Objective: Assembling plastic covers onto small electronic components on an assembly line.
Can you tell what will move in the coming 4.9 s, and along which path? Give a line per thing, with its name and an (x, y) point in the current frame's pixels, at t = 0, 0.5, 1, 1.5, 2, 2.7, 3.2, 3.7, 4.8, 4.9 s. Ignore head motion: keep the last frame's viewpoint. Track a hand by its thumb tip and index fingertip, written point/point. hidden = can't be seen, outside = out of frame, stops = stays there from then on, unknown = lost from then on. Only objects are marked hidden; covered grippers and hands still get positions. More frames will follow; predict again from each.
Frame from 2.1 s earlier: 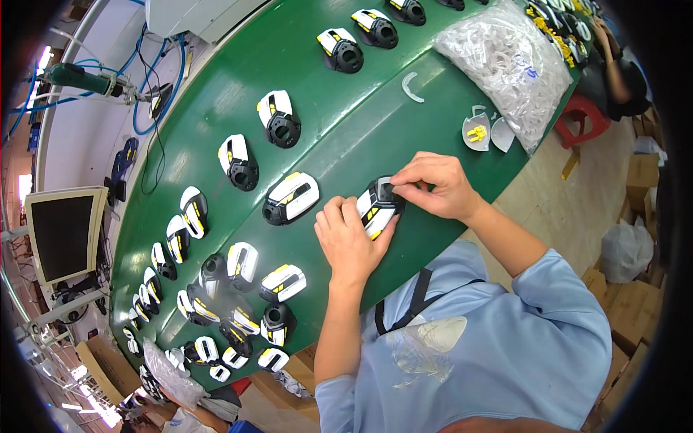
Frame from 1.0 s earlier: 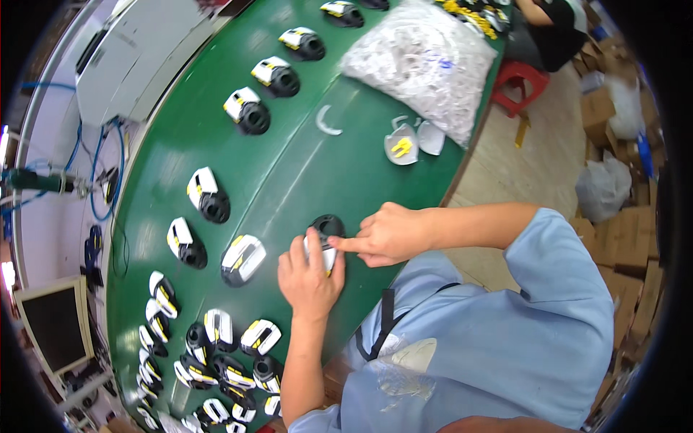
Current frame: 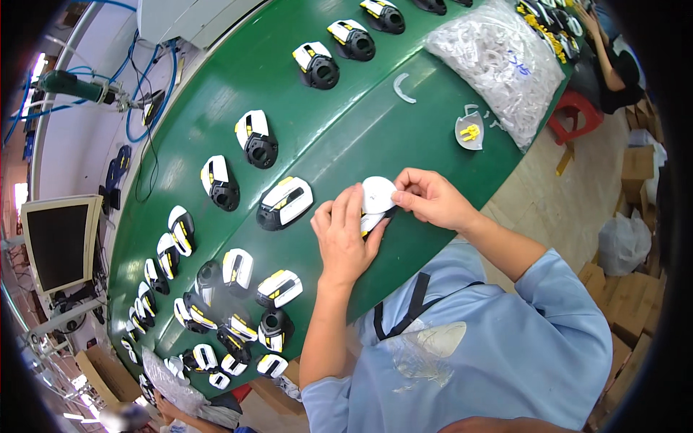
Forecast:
white plastic mouse cover: (378, 195) (384, 198) (387, 198) (388, 198) (390, 200) (390, 206) (394, 202) (394, 201) (387, 198) (388, 198)
left hand: (382, 220)/(355, 186) (383, 221)/(353, 183) (386, 223)/(355, 181) (384, 224)/(356, 183) (388, 222)/(360, 184) (383, 226)/(364, 201) (392, 229)/(373, 194) (403, 223)/(380, 189) (398, 214)/(375, 186) (399, 214)/(375, 187)
right hand: (394, 197)/(398, 197) (400, 213)/(377, 186) (402, 213)/(374, 182) (403, 214)/(379, 185) (403, 212)/(381, 190) (404, 222)/(387, 188) (382, 157)/(362, 118) (413, 210)/(397, 192) (441, 111)/(434, 166) (450, 108)/(441, 162)

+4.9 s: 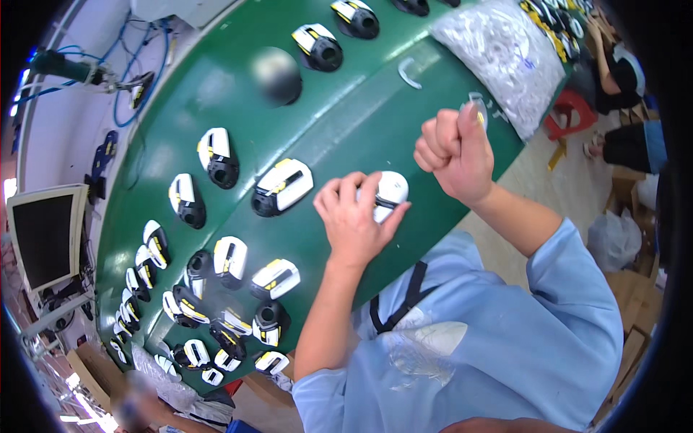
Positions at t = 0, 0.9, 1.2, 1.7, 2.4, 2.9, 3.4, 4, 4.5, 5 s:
black, white and yellow mouse shell: (383, 196) (213, 138) stops
white plastic mouse cover: (393, 186) (215, 118) stops
black, white and yellow mouse shell: (271, 363) (271, 360) (265, 351) (240, 349) stops
black, white and yellow mouse shell: (276, 76) (276, 76) (276, 76) (276, 76) (276, 76) (334, 132) (383, 183) (368, 208) (367, 203) (366, 202)
clear curved plastic strip: hidden hidden hidden hidden hidden hidden hidden (416, 156) (366, 187) (370, 194)
left hand: (402, 203)/(378, 174) (301, 339)/(263, 366) (283, 333)/(246, 353) (237, 357)/(215, 371) (292, 150)/(265, 123) (345, 185)/(324, 186) (386, 227)/(384, 169) (386, 218)/(351, 186) (371, 217)/(359, 186) (371, 216)/(355, 185)
right hand: (472, 98)/(457, 153) (431, 130)/(437, 152) (422, 144)/(428, 165) (389, 198)/(395, 210) (396, 194)/(398, 207) (429, 107)/(436, 102) (491, 62)/(491, 56) (430, 144)/(426, 138) (375, 186)/(371, 182) (388, 202)/(372, 180)

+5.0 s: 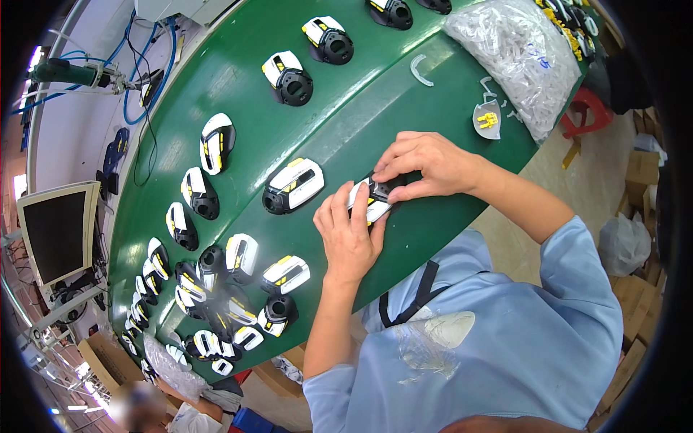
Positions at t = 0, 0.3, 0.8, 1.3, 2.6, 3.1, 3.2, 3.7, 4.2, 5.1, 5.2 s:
white plastic mouse cover: (487, 120) (487, 120) (487, 120) (481, 107) (386, 186) (393, 188) (392, 188) (396, 190) (392, 189) (387, 186) (382, 185)
small yellow plastic pieces: (487, 120) (487, 120) (487, 120) (484, 103) (463, 76) stops
left hand: (380, 213)/(363, 181) (381, 213)/(361, 181) (371, 211)/(363, 184) (371, 209)/(360, 182) (381, 214)/(357, 178) (382, 213)/(360, 174) (382, 214)/(360, 175) (384, 215)/(366, 180) (402, 201)/(380, 168) (398, 201)/(379, 172) (389, 203)/(367, 172)
right hand: (396, 198)/(379, 177) (400, 199)/(383, 181) (387, 200)/(370, 184) (474, 128)/(479, 119) (410, 193)/(395, 170) (406, 200)/(384, 170) (405, 203)/(381, 172) (412, 203)/(395, 177) (412, 198)/(395, 173) (410, 178)/(415, 196) (432, 139)/(432, 173)

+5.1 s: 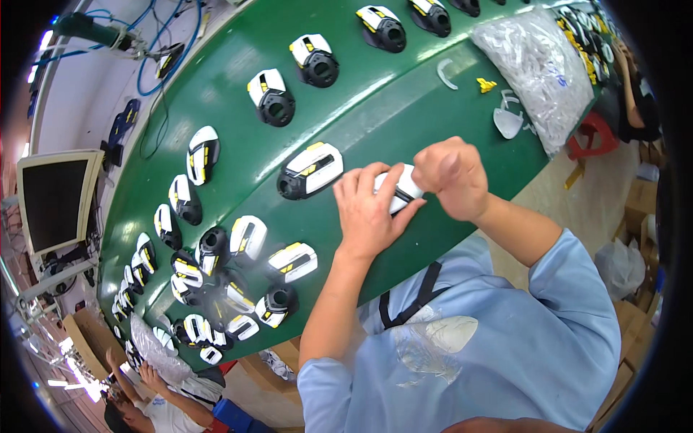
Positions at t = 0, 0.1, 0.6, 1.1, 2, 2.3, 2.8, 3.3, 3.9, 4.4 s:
black, white and yellow mouse shell: (396, 189) (390, 187) hidden hidden hidden (194, 202) stops
white plastic mouse cover: (408, 181) (405, 179) hidden hidden hidden (189, 187) stops
black, white and yellow mouse shell: (271, 97) (271, 97) (261, 104) (242, 125) (251, 117) (418, 189) (405, 198) (406, 195) (405, 195) (409, 188)
clear curved plastic strip: hidden hidden hidden hidden (499, 90) (444, 169) (415, 191) (415, 191) hidden hidden
left hand: (411, 199)/(397, 168) (404, 200)/(386, 166) (255, 133)/(256, 91) (245, 151)/(227, 112) (265, 134)/(231, 111) (411, 211)/(402, 157) (405, 212)/(418, 199) (408, 214)/(416, 188) (403, 211)/(411, 191) (404, 209)/(407, 184)
right hand: (438, 173)/(436, 193) (457, 139)/(451, 173) (517, 87)/(516, 85) (503, 104)/(497, 94) (511, 97)/(500, 75) (454, 163)/(450, 155) (426, 187)/(424, 180) (430, 205)/(418, 177) (424, 203)/(413, 176) (499, 143)/(498, 121)

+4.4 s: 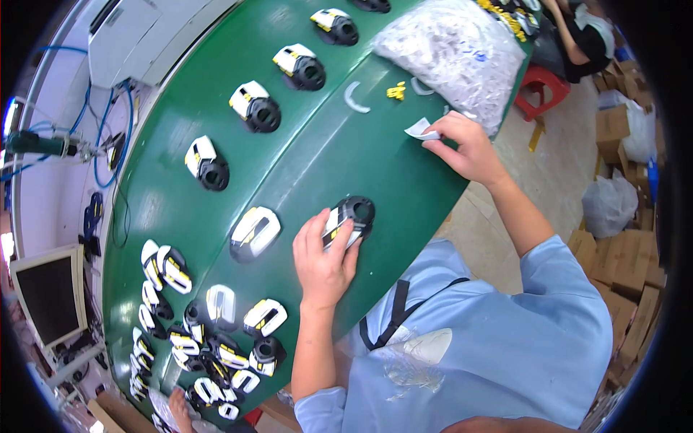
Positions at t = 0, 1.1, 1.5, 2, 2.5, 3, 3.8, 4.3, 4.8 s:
black, white and yellow mouse shell: (348, 224) (335, 234) (340, 230) (333, 227) (332, 233) (341, 236) (228, 254) (166, 262) (166, 262)
white plastic mouse cover: (421, 130) (353, 216) (353, 213) (348, 214) (344, 219) (350, 219) (232, 237) (162, 246) (162, 246)
black, white and yellow mouse shell: (254, 106) (254, 106) (254, 106) (254, 106) (254, 106) (254, 106) (254, 106) (224, 139) (317, 198)
left hand: (355, 241)/(347, 219) (356, 236)/(330, 214) (367, 223)/(341, 200) (366, 225)/(338, 199) (369, 224)/(337, 202) (368, 220)/(340, 204) (199, 197)/(175, 192) (244, 163)/(228, 164) (336, 233)/(325, 231)
right hand: (431, 146)/(422, 124) (376, 221)/(351, 201) (370, 210)/(370, 196) (377, 217)/(351, 198) (377, 222)/(351, 203) (406, 190)/(403, 203) (386, 190)/(396, 207) (364, 211)/(371, 208) (414, 109)/(418, 103)

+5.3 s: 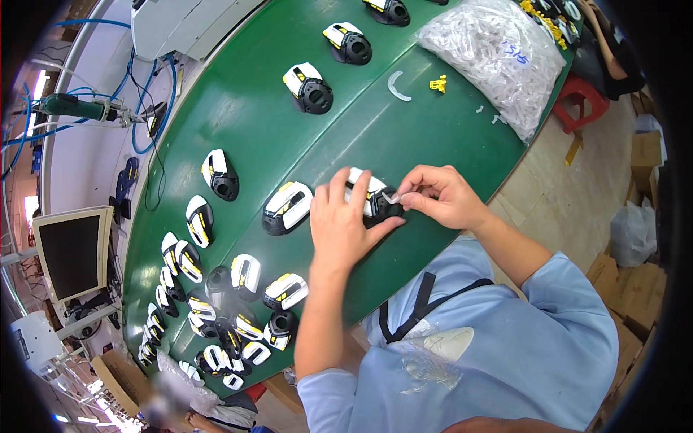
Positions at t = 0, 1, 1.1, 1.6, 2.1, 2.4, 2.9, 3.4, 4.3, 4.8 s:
black, white and yellow mouse shell: (371, 196) (373, 211) (373, 212) (378, 207) (380, 206) (367, 214) stops
clear curved plastic strip: (391, 198) (383, 212) (381, 217) (379, 216) hidden hidden hidden hidden hidden hidden
left hand: (395, 220)/(367, 173) (395, 223)/(373, 192) (392, 224)/(375, 193) (383, 224)/(371, 193) (388, 224)/(374, 192) (391, 256)/(359, 236) (389, 282)/(364, 271) (384, 303)/(369, 296) (381, 317)/(381, 315) (463, 304)/(459, 301)
right hand: (402, 200)/(397, 194) (401, 211)/(394, 207) (400, 219)/(393, 212) (413, 244)/(389, 214) (453, 129)/(444, 115) (437, 197)/(430, 187) (440, 213)/(437, 205) (429, 226)/(436, 219) (399, 368)/(397, 366) (441, 352)/(439, 346)

